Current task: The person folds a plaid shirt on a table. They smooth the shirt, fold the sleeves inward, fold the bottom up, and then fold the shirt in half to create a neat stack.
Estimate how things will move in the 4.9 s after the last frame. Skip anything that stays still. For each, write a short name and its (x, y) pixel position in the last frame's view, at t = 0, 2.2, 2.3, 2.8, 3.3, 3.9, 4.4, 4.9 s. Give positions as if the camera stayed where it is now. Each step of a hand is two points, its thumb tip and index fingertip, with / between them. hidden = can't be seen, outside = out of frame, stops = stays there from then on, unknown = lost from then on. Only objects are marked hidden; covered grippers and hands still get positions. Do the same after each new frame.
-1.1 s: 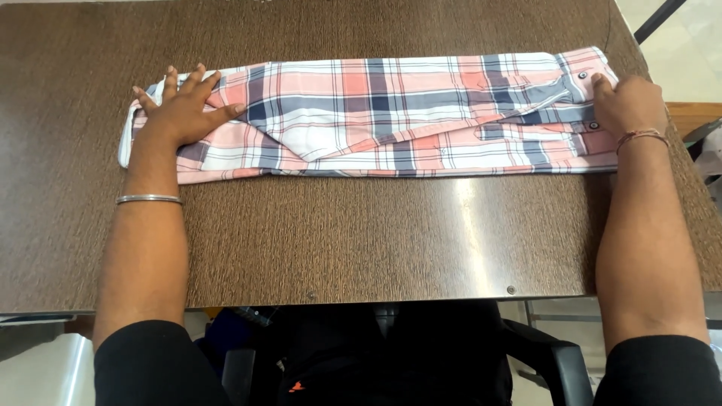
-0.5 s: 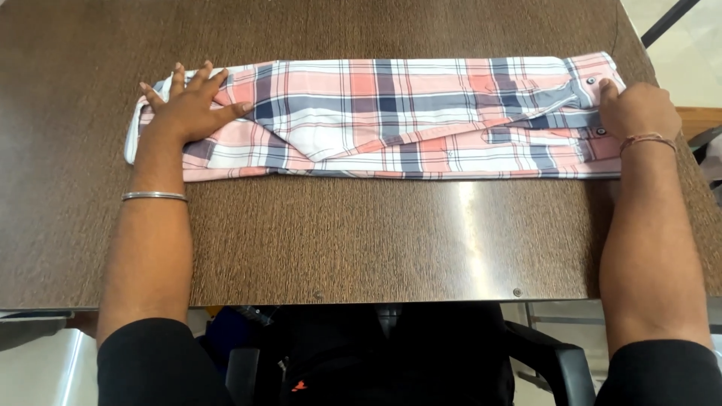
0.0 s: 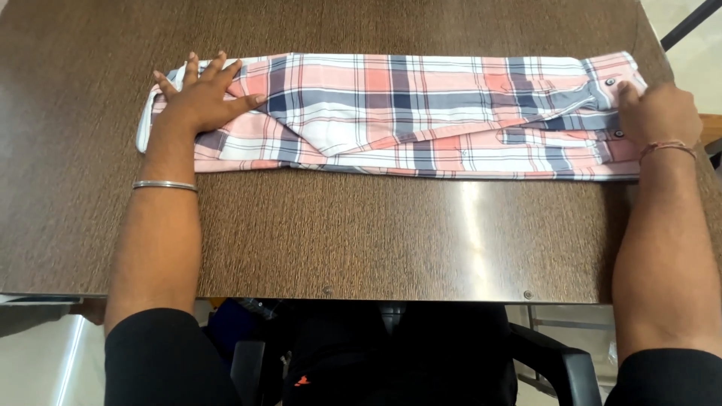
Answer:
pink, white and navy plaid shirt: (395, 115) (426, 113) (424, 111) (397, 111) (360, 111) stops
left hand: (261, 103)/(238, 64) (289, 103)/(266, 65) stops

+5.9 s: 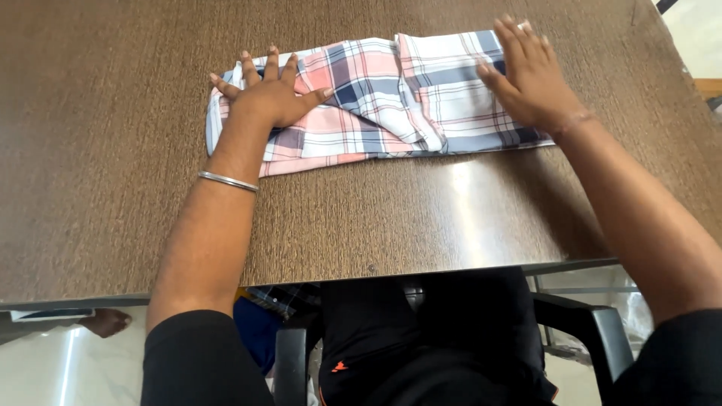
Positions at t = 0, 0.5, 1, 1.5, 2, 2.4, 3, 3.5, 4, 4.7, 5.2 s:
pink, white and navy plaid shirt: (386, 97) (389, 98) (392, 98) (390, 97) (385, 98) (403, 101) (421, 109) (420, 103) (420, 108) (431, 108) (431, 113)
left hand: (327, 93)/(295, 56) (327, 92)/(294, 54) (329, 93)/(299, 54) (327, 92)/(295, 52) (330, 88)/(295, 51) (341, 96)/(299, 60) (354, 101)/(320, 61) (353, 98)/(317, 58) (346, 98)/(316, 52) (340, 101)/(314, 59) (327, 100)/(309, 58)
right hand: (479, 70)/(497, 23) (409, 119)/(428, 74) (364, 157)/(362, 103) (502, 102)/(519, 46) (501, 119)/(516, 69) (510, 116)/(519, 68) (525, 122)/(542, 78) (502, 90)/(507, 54) (507, 92)/(516, 60) (524, 88)/(538, 62) (526, 86)/(543, 55)

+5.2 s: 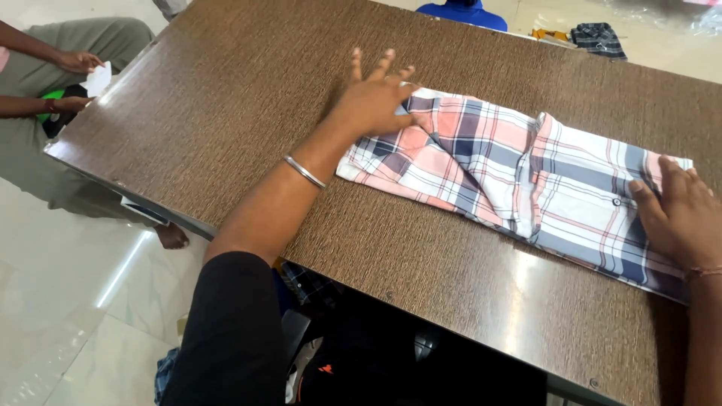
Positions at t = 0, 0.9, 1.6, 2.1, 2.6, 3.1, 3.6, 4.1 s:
left hand: (422, 127)/(420, 87) (409, 115)/(400, 78) (410, 114)/(400, 74) (411, 115)/(402, 77) (411, 120)/(403, 80) (412, 118)/(403, 80) (413, 119)/(404, 80) (437, 67)/(430, 1)
right hand: (634, 184)/(666, 161) (632, 180)/(673, 145) (640, 195)/(678, 165) (657, 173)/(672, 167) (671, 191)/(703, 189) (675, 188)/(688, 212) (679, 185)/(686, 214) (672, 183)/(694, 212)

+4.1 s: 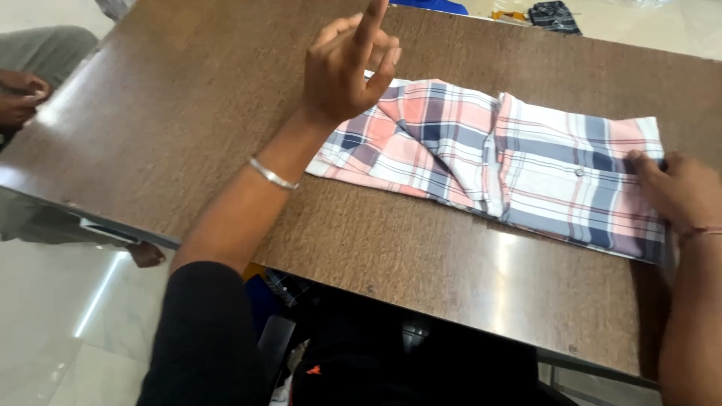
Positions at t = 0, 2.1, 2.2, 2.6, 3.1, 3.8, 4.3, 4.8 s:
pink, white and navy plaid shirt: (487, 156) (530, 160) (531, 161) (552, 152) (469, 147) (465, 145) stops
left hand: (398, 58)/outside (396, 141)/(403, 102) (397, 141)/(402, 102) (397, 154)/(409, 104) (398, 154)/(396, 84) (391, 151)/(397, 88) (372, 165)/(389, 86) (372, 168)/(389, 87)
right hand: (634, 155)/(657, 182) (711, 126)/(714, 130) (719, 123)/(721, 127) unknown

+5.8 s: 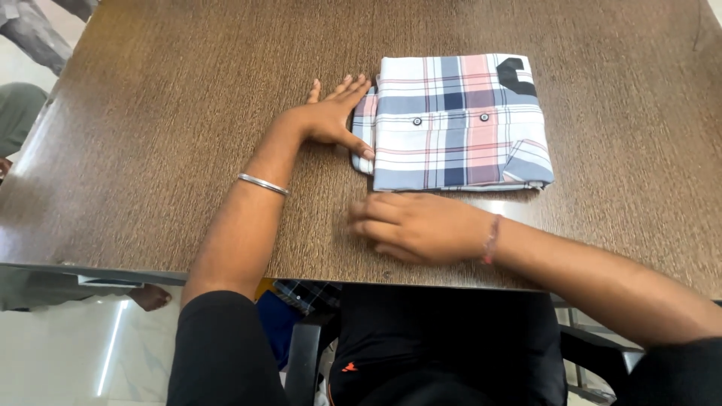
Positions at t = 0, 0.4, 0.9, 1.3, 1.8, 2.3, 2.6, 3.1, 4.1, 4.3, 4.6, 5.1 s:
left hand: (366, 161)/(362, 80) (419, 98)/(407, 55) (443, 209)/(450, 115) (441, 212)/(453, 116) (445, 205)/(454, 121) (442, 210)/(457, 121) (441, 210)/(457, 121) (440, 207)/(458, 119) (444, 157)/(445, 105) (430, 139)/(428, 81) (425, 127)/(409, 68) (431, 131)/(403, 66)
right hand: (383, 245)/(362, 221) (478, 176)/(485, 120) (472, 183)/(489, 111) (474, 197)/(479, 117) (486, 190)/(489, 119) (484, 200)/(482, 123) (485, 201)/(480, 125) (487, 198)/(480, 123) (488, 166)/(486, 112) (489, 152)/(490, 102) (493, 129)/(503, 81) (476, 106)/(486, 58)

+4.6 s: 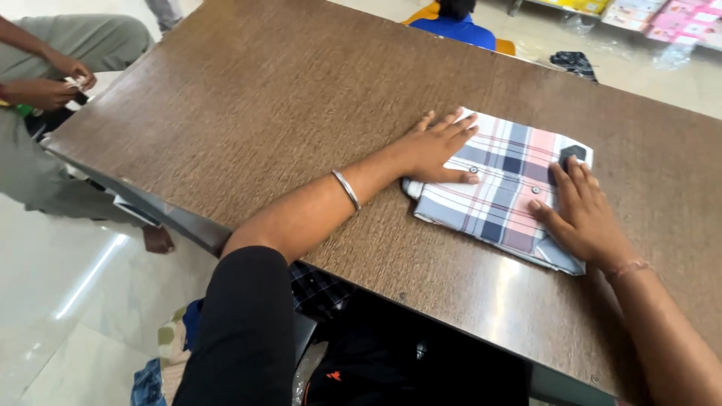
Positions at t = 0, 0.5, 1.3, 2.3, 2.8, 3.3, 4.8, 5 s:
left hand: (474, 182)/(476, 127) (479, 188)/(470, 123) (528, 168)/(516, 111) (511, 166)/(497, 126) (507, 157)/(496, 126) (524, 183)/(524, 145) (495, 142)/(476, 110) (496, 141)/(477, 109)
right hand: (537, 205)/(559, 166) (527, 180)/(548, 141) (536, 170)/(571, 143) (539, 174)/(573, 149) (559, 170)/(594, 157) (505, 191)/(534, 149) (552, 168)/(586, 150) (554, 168)/(588, 151)

